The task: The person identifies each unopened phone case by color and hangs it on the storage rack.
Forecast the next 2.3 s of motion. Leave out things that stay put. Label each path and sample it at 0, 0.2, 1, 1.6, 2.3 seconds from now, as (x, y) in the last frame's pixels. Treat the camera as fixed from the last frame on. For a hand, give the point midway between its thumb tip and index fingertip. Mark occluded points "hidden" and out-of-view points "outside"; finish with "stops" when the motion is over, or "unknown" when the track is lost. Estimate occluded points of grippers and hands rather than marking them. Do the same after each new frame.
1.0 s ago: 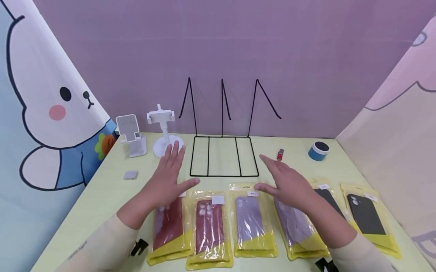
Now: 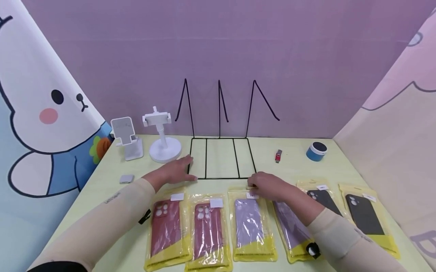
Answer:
purple phone case in yellow pouch: (250, 222) (250, 219) (254, 182) (272, 149) (260, 133)
right hand: (252, 192) (251, 188) (264, 163) (285, 125) (273, 110)

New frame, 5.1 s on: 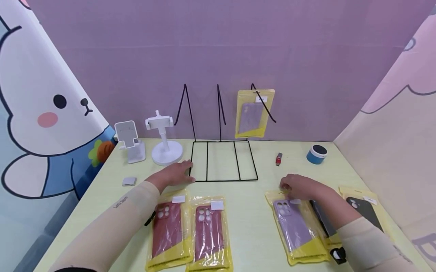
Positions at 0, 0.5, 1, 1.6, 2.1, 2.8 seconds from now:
purple phone case in yellow pouch: (294, 224) (292, 223) (284, 206) (272, 167) (270, 154) (262, 140)
right hand: (282, 195) (285, 193) (283, 173) (283, 152) (280, 127) (274, 116)

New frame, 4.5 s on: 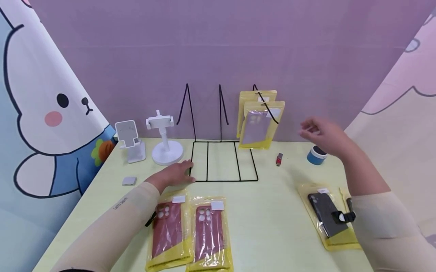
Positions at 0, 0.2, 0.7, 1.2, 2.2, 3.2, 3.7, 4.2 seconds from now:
black phone case in yellow pouch: (327, 215) (327, 215) (327, 215) (326, 214) (279, 197) (231, 158) (224, 146) (221, 132)

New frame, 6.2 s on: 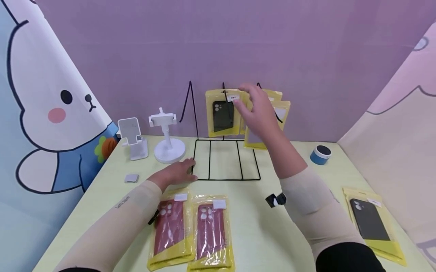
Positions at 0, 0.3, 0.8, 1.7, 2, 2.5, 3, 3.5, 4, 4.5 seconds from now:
black phone case in yellow pouch: (370, 220) (370, 220) (370, 220) (370, 220) (370, 220) (370, 221) (364, 224) (355, 223) (323, 208) (290, 201)

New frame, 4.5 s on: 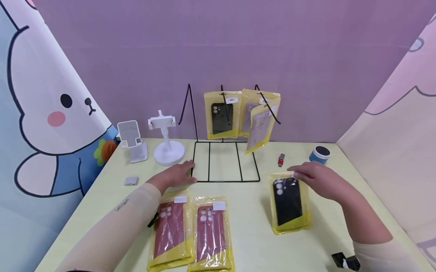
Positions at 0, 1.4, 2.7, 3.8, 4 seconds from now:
black phone case in yellow pouch: (288, 202) (242, 172) (226, 144) (223, 130) (222, 129)
right hand: (291, 174) (253, 155) (237, 117) (235, 104) (235, 103)

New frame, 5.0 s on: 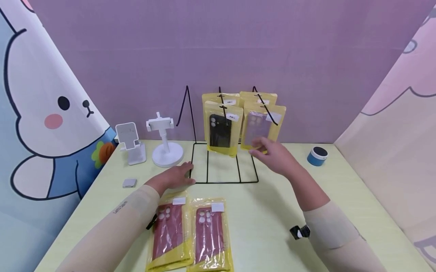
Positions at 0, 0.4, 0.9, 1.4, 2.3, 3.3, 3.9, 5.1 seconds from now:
red phone case in yellow pouch: (209, 235) (209, 235) (209, 235) (209, 235) (209, 235) (212, 227) (210, 202) (186, 148)
right hand: (249, 148) (256, 173) stops

